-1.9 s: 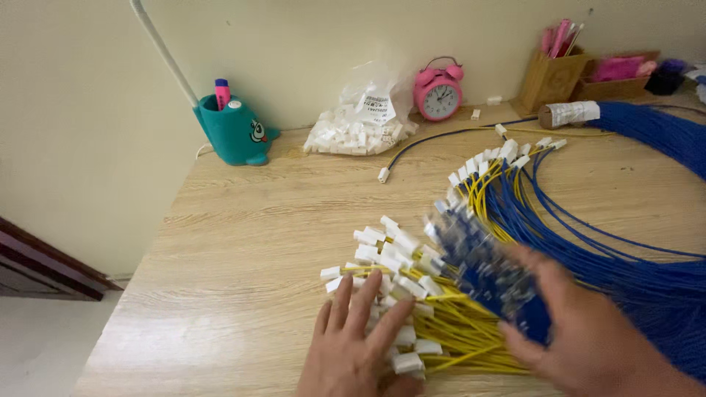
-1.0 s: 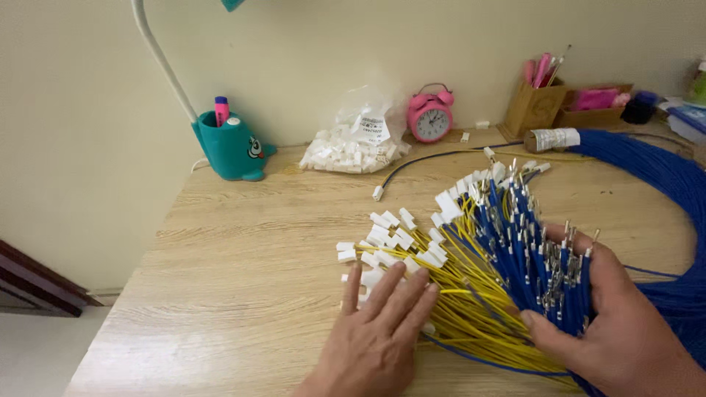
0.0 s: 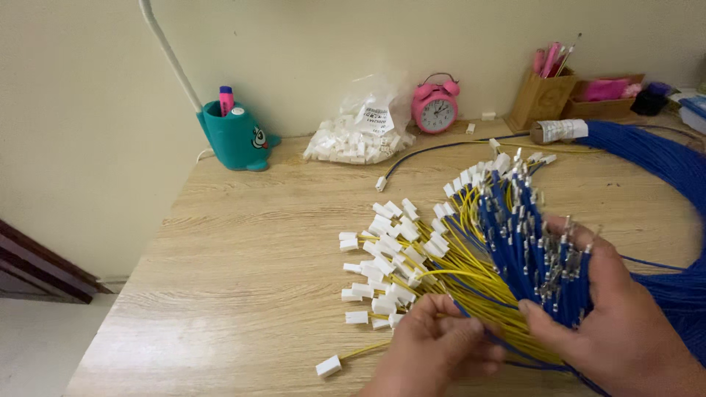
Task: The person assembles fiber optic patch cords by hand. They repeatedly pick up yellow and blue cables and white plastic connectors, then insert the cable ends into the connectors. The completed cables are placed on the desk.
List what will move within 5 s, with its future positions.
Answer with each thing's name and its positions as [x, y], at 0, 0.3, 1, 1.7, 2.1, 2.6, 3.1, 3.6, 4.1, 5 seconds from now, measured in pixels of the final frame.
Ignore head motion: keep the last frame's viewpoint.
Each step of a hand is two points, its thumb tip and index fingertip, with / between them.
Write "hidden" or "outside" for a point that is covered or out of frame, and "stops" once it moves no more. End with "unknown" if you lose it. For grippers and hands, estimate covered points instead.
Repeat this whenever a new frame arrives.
bundle of blue wires with metal terminals: [543, 265] [552, 289] [516, 324] [451, 366] [476, 375] hidden hidden hidden hidden [453, 362]
bundle of yellow wires with white connectors: [452, 281] [452, 281] [452, 281] [452, 281] [452, 281] [519, 279] [513, 285] [508, 289] [495, 290] [479, 277]
bundle of assembled blue and yellow cables: [472, 198] [472, 198] [472, 198] [472, 198] [472, 198] [505, 205] [529, 188] [552, 181] [545, 187] [545, 187]
assembled cable with white connector: hidden hidden hidden hidden hidden hidden [470, 239] [470, 239] [469, 223] [535, 197]
left hand: [481, 323]/[461, 318] [494, 339]/[484, 333] [491, 339]/[493, 340] [408, 291]/[423, 279] [483, 375]/[487, 335] [539, 341]/[504, 283] [528, 334]/[474, 280] [525, 335]/[480, 265] [522, 340]/[471, 263] [455, 225]/[440, 214]
right hand: [529, 309]/[555, 224] [536, 334]/[562, 236] [503, 370]/[513, 276] outside/[453, 343] [452, 383]/[452, 313] [484, 258]/[506, 203] [512, 231]/[514, 188] [523, 213]/[530, 195] [465, 233]/[489, 244] [460, 298]/[461, 293]

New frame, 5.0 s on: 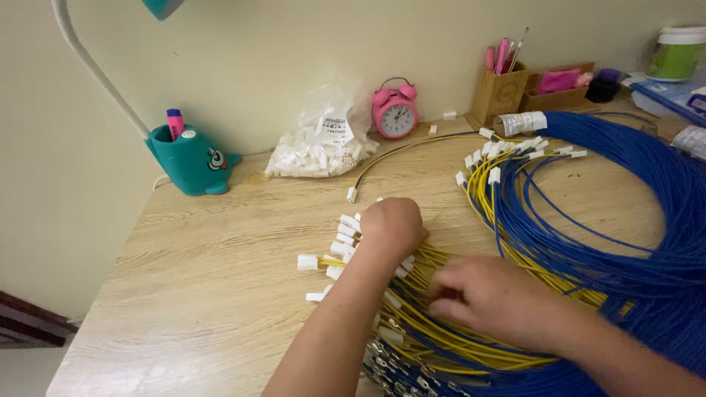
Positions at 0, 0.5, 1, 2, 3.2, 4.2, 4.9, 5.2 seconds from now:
yellow wire with white connector: [425, 245] [438, 237] [428, 225] [427, 222] [419, 216] [504, 196] hidden hidden
blue wire with metal terminal: [436, 300] [454, 243] [439, 192] [441, 208] [427, 211] [510, 196] hidden hidden
blue wire with metal terminal: hidden hidden hidden hidden hidden hidden [404, 284] [428, 234]
left hand: [424, 233]/[410, 221] [422, 211]/[419, 200] [413, 192]/[410, 199] [400, 192]/[404, 199] [405, 198]/[404, 199] [384, 206]/[386, 195] [388, 207]/[390, 200] [399, 215]/[401, 211]
right hand: [432, 312]/[433, 305] [456, 255]/[455, 257] [437, 196]/[436, 202] [444, 209]/[444, 212] [428, 212]/[435, 221] [493, 186]/[515, 177] [404, 286]/[417, 289] [431, 251]/[424, 256]

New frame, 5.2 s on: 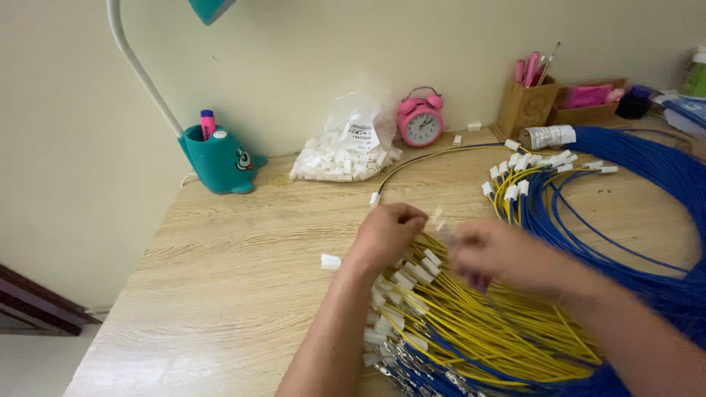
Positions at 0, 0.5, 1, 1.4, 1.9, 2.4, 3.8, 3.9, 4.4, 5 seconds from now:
blue wire with metal terminal: [452, 243] [492, 185] [485, 188] [479, 189] [477, 194] [476, 194] [476, 198] [475, 198] [474, 198] [482, 199]
yellow wire with white connector: hidden hidden hidden [412, 224] [412, 234] [457, 201] [465, 202] [465, 202] [474, 211] [485, 220]
left hand: [423, 222]/[425, 218] [428, 258]/[430, 258] [396, 208]/[395, 195] [412, 222]/[408, 206] [399, 223]/[401, 219] [434, 170]/[441, 172] [440, 170]/[437, 180] [441, 169]/[439, 180] [456, 178]/[454, 183] [470, 182]/[461, 185]
right hand: [455, 260]/[448, 264] [497, 189]/[492, 194] [491, 196]/[487, 198] [487, 200]/[480, 201] [482, 203]/[473, 203] [483, 200]/[471, 199] [486, 199]/[473, 213] [487, 199]/[475, 213] [481, 203]/[483, 215] [485, 202]/[488, 214]

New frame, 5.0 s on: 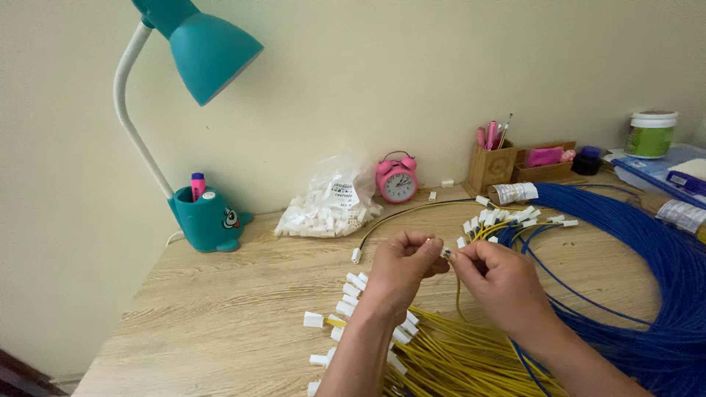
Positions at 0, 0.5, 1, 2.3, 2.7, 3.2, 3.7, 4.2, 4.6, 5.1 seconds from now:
blue wire with metal terminal: [452, 256] [532, 256] hidden hidden hidden hidden hidden hidden hidden hidden
yellow wire with white connector: [456, 276] [511, 251] hidden hidden hidden hidden hidden hidden hidden hidden
yellow wire with white connector: hidden hidden [395, 297] [409, 262] [423, 259] [426, 263] [430, 264] [442, 265] [449, 264] [478, 252]
blue wire with metal terminal: hidden hidden hidden [429, 372] [441, 255] [440, 256] [442, 254] [443, 251] [447, 247] [496, 247]
left hand: [440, 240]/[432, 243] [367, 247]/[363, 236] [391, 283]/[384, 274] [392, 232]/[392, 227] [398, 234]/[402, 225] [406, 229]/[405, 237] [412, 228]/[411, 240] [429, 231]/[421, 238] [431, 231]/[423, 236] [394, 282]/[384, 265]
right hand: [455, 259]/[459, 270] [519, 242]/[526, 248] [435, 314]/[435, 316] [452, 384]/[465, 391] [451, 262]/[450, 272] [455, 261]/[456, 272] [454, 257]/[461, 271] [454, 258]/[460, 266] [457, 252]/[458, 255] [477, 251]/[490, 234]

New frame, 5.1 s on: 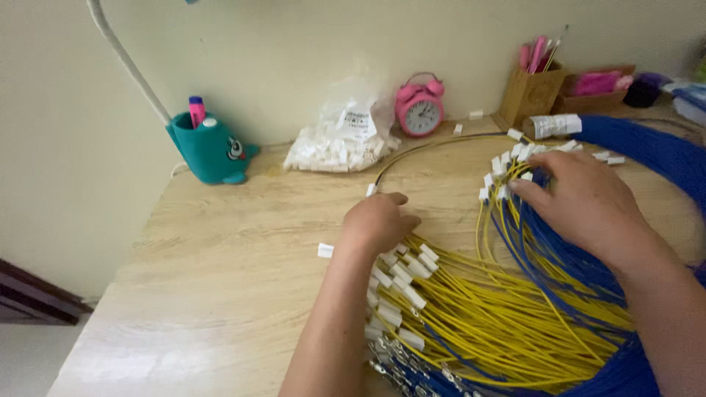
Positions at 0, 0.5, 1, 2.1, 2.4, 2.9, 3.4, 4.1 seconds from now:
yellow wire with white connector: hidden [414, 239] [414, 239] [462, 198] [462, 197] [467, 201] stops
blue wire with metal terminal: hidden [442, 339] [439, 345] [482, 201] stops
left hand: [414, 218]/[404, 201] [409, 230]/[410, 227] [401, 218]/[402, 214] [438, 165]/[442, 161] [441, 158]/[436, 174] [449, 162]/[444, 174] [448, 162]/[446, 178] [452, 161]/[448, 179]
right hand: [513, 185]/[529, 168] [448, 349]/[463, 339] [439, 343]/[454, 333] [487, 204]/[483, 214] [487, 204]/[484, 214] [493, 200]/[492, 213] [491, 201]/[490, 218] [492, 200]/[498, 221]

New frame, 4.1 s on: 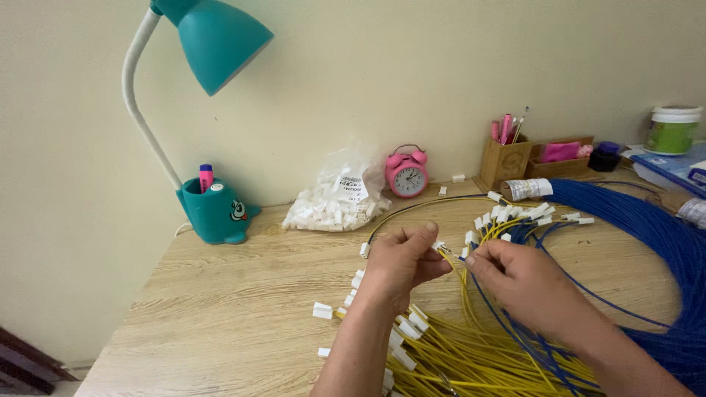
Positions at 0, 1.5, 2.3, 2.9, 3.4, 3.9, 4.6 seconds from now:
yellow wire with white connector: [451, 262] [496, 257] hidden hidden hidden hidden hidden
blue wire with metal terminal: [462, 259] [503, 276] hidden hidden hidden hidden hidden
yellow wire with white connector: hidden [407, 302] [417, 277] [440, 267] [442, 269] [447, 267] [489, 257]
blue wire with metal terminal: hidden hidden [463, 338] [455, 257] [458, 262] [458, 260] [504, 246]
left hand: [432, 225]/[430, 241] [402, 292]/[407, 285] [413, 254]/[415, 247] [423, 239]/[429, 238] [424, 239]/[431, 241] [429, 238]/[429, 240] [405, 246]/[394, 226]
right hand: [470, 261]/[477, 279] [495, 277]/[507, 283] [466, 345]/[477, 361] [464, 265]/[462, 265] [470, 264]/[469, 276] [472, 267]/[473, 274] [503, 253]/[508, 256]

